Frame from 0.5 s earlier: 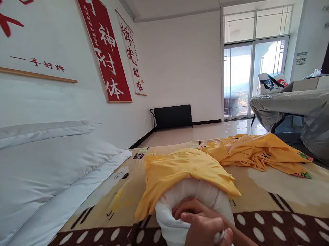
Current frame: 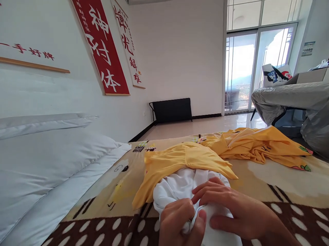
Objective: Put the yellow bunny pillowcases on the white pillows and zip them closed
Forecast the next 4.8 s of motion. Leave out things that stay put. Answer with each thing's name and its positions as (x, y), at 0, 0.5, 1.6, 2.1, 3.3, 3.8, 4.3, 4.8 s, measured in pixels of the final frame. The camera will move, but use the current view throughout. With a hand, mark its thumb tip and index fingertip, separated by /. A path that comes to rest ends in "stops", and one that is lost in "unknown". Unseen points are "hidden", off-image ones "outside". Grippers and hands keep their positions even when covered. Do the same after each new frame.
white pillow: (188, 195) (185, 196) (198, 206) (196, 207) (198, 216) (216, 213) (207, 206) (200, 191)
yellow bunny pillowcase: (177, 161) (177, 161) (177, 161) (177, 161) (181, 166) (187, 165) (188, 160) (182, 157)
right hand: (207, 222)/(193, 212) (188, 228)/(186, 234) (192, 198)/(194, 201) (185, 206)/(187, 208) (188, 187)/(186, 189) (213, 173)/(203, 175) unknown

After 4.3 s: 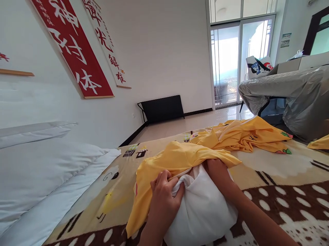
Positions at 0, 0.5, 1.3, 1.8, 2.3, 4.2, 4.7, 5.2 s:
white pillow: (198, 204) (191, 190) (200, 182) (192, 174) (200, 176) (187, 180) (192, 190) (183, 168)
yellow bunny pillowcase: (175, 161) (169, 159) (177, 157) (179, 147) (179, 152) (159, 156) (154, 172) (169, 170)
left hand: (182, 183)/(182, 185) (167, 175)/(165, 172) (188, 197)/(200, 183) (172, 174)/(173, 170) (170, 177)/(170, 172) (147, 186)/(150, 181) unknown

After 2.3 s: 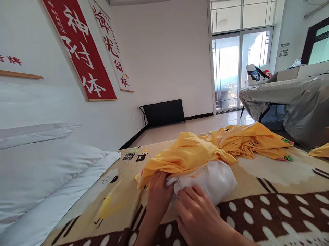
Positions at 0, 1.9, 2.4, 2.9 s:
white pillow: (200, 181) (187, 184) (192, 196) (184, 172)
yellow bunny pillowcase: (180, 156) (161, 159) (155, 175) (170, 174)
left hand: (170, 181)/(171, 176) (148, 189)/(151, 185) unknown
right hand: (179, 215)/(178, 207) (185, 207)/(181, 175) (149, 238)/(135, 240) (207, 161)/(207, 154)

